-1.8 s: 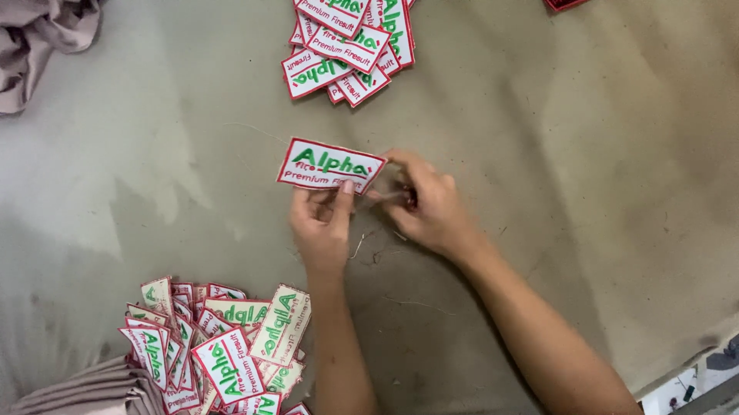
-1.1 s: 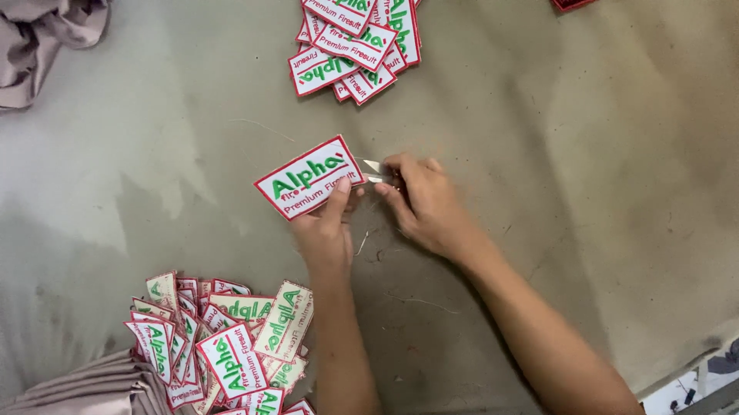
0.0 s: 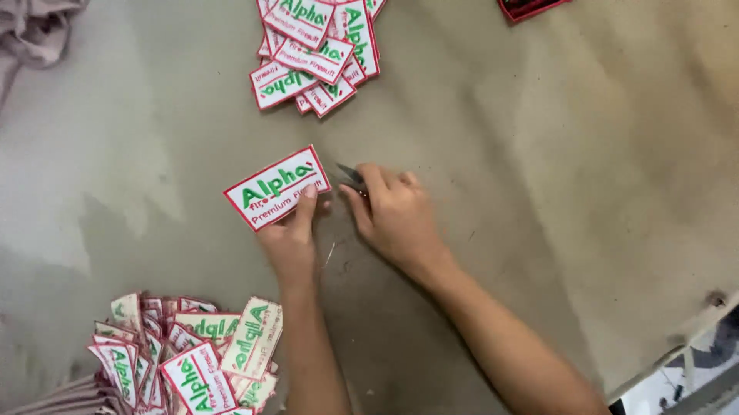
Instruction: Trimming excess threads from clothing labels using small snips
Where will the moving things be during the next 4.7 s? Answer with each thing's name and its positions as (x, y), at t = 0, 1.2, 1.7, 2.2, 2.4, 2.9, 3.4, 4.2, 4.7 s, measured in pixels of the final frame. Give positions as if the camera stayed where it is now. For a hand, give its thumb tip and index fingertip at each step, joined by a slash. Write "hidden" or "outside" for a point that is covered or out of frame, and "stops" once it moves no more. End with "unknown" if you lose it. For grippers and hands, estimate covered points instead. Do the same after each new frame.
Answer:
white Alpha label with red border: (277, 188) (277, 158) (271, 155) (282, 158) (283, 159) (280, 160) (302, 172) (286, 165) (296, 165)
small thread snips: (357, 181) (349, 182) (351, 179) (344, 181) (346, 183) (349, 180) (349, 182) (345, 188) (340, 191)
left hand: (313, 191)/(291, 183) (282, 186)/(277, 178) (271, 188)/(266, 175) (284, 189)/(279, 175) (282, 188)/(278, 176) (294, 190)/(286, 178) (313, 192)/(315, 186) (295, 190)/(293, 183) (302, 189)/(297, 180)
right hand: (343, 189)/(356, 173) (341, 192)/(348, 175) (343, 188)/(347, 171) (341, 190)/(344, 173) (340, 190)/(344, 175) (344, 187)/(347, 171) (339, 191)/(346, 178) (340, 196)/(345, 185) (341, 199)/(345, 192)

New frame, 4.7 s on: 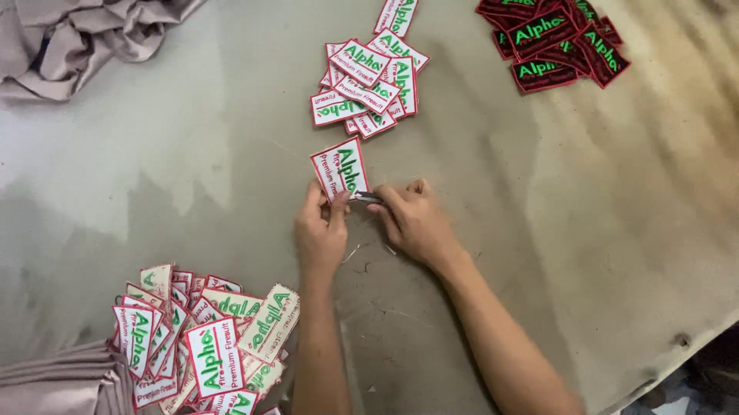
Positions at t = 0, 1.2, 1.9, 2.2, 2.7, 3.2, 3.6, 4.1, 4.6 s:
white Alpha label with red border: (341, 171) (333, 168) (334, 169) (331, 168) (329, 168) (331, 169) (329, 170) (325, 191) (327, 193)
left hand: (343, 190)/(337, 184) (341, 188)/(343, 191) (345, 189)/(346, 192) (345, 188)/(345, 190) (342, 186)/(341, 190) (345, 187)/(344, 191) (344, 185)/(344, 189) (354, 196)/(339, 192) (359, 201)/(337, 190)
right hand: (373, 205)/(376, 200) (373, 199)/(377, 189) (377, 196)/(377, 195) (369, 199)/(372, 195) (373, 195)/(379, 189) (374, 194)/(379, 185) (376, 195)/(381, 187) (374, 197)/(376, 191) (372, 198)/(377, 194)

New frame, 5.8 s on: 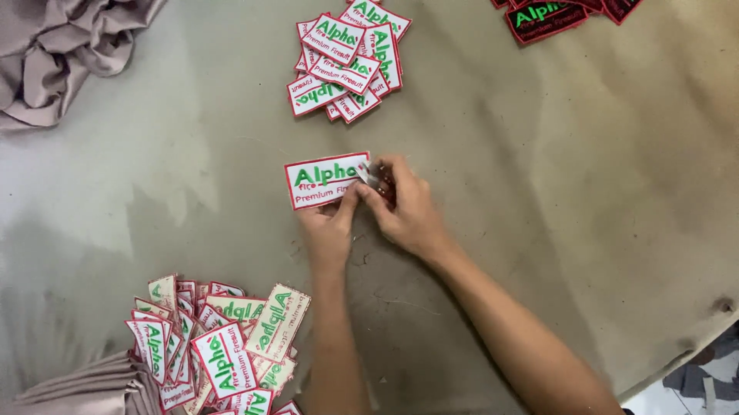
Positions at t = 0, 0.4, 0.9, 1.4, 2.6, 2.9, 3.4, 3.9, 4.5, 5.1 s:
white Alpha label with red border: (328, 180) (332, 188) (339, 182) (337, 174) (338, 176) (343, 177) stops
small thread snips: (379, 182) (394, 186) (397, 181) (373, 175) (363, 180) stops
left hand: (353, 187)/(334, 176) (342, 185)/(331, 183) (316, 175)/(339, 186) (339, 175)/(346, 185) (338, 177)/(342, 189) (347, 178)/(348, 198) (343, 177)/(344, 191) (341, 176)/(346, 178) stops
right hand: (361, 187)/(373, 171) (370, 179)/(370, 170) (376, 175)/(378, 165) (362, 184)/(378, 164) stops

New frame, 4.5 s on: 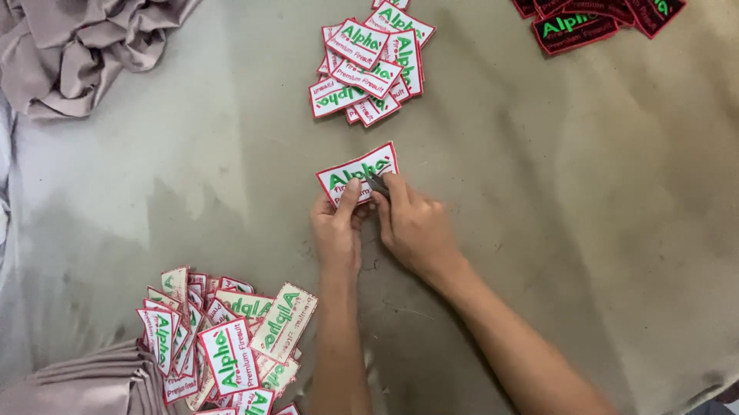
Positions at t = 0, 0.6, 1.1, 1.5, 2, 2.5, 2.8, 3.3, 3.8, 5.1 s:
white Alpha label with red border: (359, 176) (359, 176) (357, 176) (356, 178) (359, 177) (356, 184) (357, 182) (353, 180) (350, 181) (350, 189)

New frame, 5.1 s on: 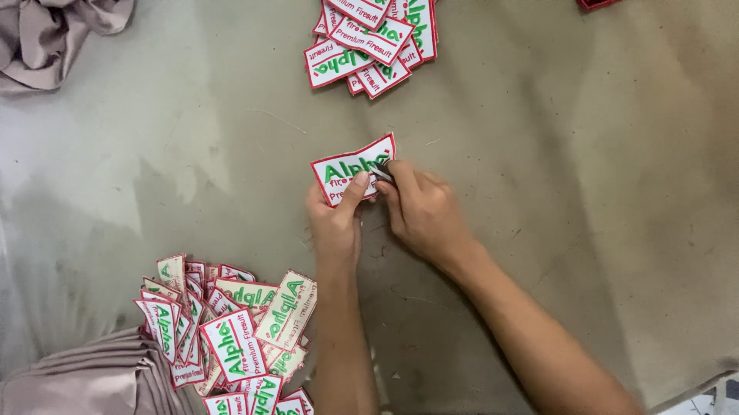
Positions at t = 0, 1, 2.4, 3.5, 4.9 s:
white Alpha label with red border: (354, 171) (354, 170) (373, 157) (373, 151) (363, 169)
small thread snips: (385, 174) (390, 171) (443, 159) (445, 160) (373, 182)
left hand: (366, 174)/(359, 171) (361, 174)/(356, 171) (402, 189)/(368, 160) (355, 164)/(355, 156) (329, 165)/(342, 164)
right hand: (381, 182)/(388, 178) (387, 176)/(390, 175) (414, 151)/(414, 154) (418, 150)/(417, 155) (366, 190)/(380, 184)

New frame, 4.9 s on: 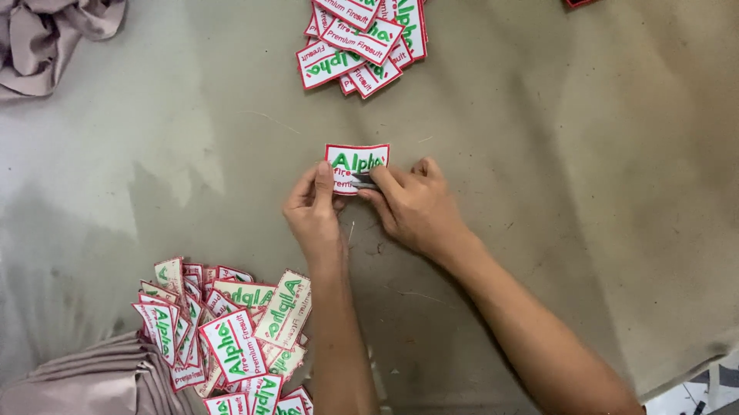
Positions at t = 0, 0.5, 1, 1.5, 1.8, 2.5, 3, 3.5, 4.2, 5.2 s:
white Alpha label with red border: (357, 168) (362, 167) (372, 158) (372, 148) (373, 152) (375, 150) (371, 153) (372, 154) (384, 157) (380, 166)
small thread snips: (367, 181) (374, 180) (373, 176) (380, 170) (379, 172) (379, 170) (384, 175) (384, 175) (441, 168) (433, 168)
left hand: (324, 165)/(336, 164) (322, 163)/(334, 165) (343, 164)/(351, 165) (342, 164)/(350, 166) (340, 163)/(348, 163) (347, 165)/(352, 165) (344, 165)/(353, 163) (341, 168)/(352, 164) (354, 174)/(354, 162) (366, 181)/(358, 172)
right hand: (360, 189)/(374, 182) (368, 184)/(379, 186) (368, 182)/(379, 174) (375, 175)/(383, 165) (371, 177)/(381, 166) (373, 177)/(382, 171) (375, 180)/(383, 171) (375, 181)/(382, 172) (404, 154)/(413, 140) (400, 157)/(410, 151)

